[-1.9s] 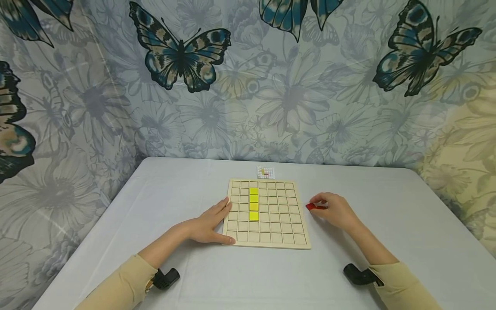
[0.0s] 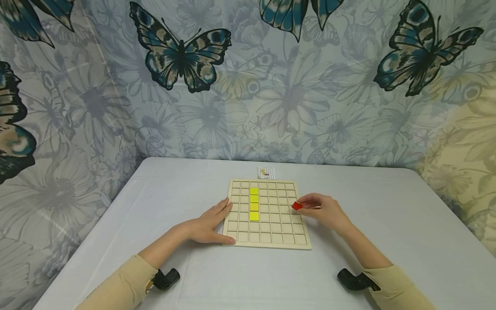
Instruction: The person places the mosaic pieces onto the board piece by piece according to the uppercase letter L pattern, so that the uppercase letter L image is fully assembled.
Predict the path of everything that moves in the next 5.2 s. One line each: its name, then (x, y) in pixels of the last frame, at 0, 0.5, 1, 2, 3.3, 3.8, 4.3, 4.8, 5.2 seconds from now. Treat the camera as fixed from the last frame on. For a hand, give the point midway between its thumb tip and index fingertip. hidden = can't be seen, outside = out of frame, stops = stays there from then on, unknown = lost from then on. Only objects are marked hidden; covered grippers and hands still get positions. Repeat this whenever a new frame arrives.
red square mosaic tile: (297, 206) (282, 209) (269, 214) (265, 217) stops
right hand: (304, 206) (291, 211) (277, 217) (272, 219) (301, 207) (322, 206) (330, 212) stops

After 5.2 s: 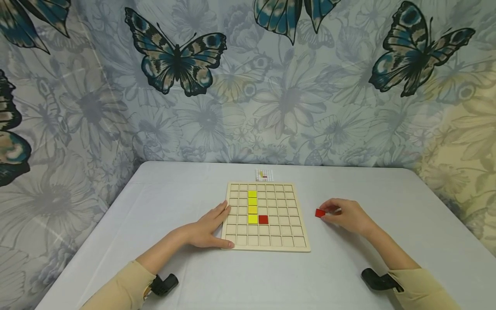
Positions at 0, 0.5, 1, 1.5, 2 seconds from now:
red square mosaic tile: (320, 213) (313, 211) (296, 211) (280, 214) (275, 218)
right hand: (329, 215) (322, 212) (305, 212) (289, 217) (283, 220)

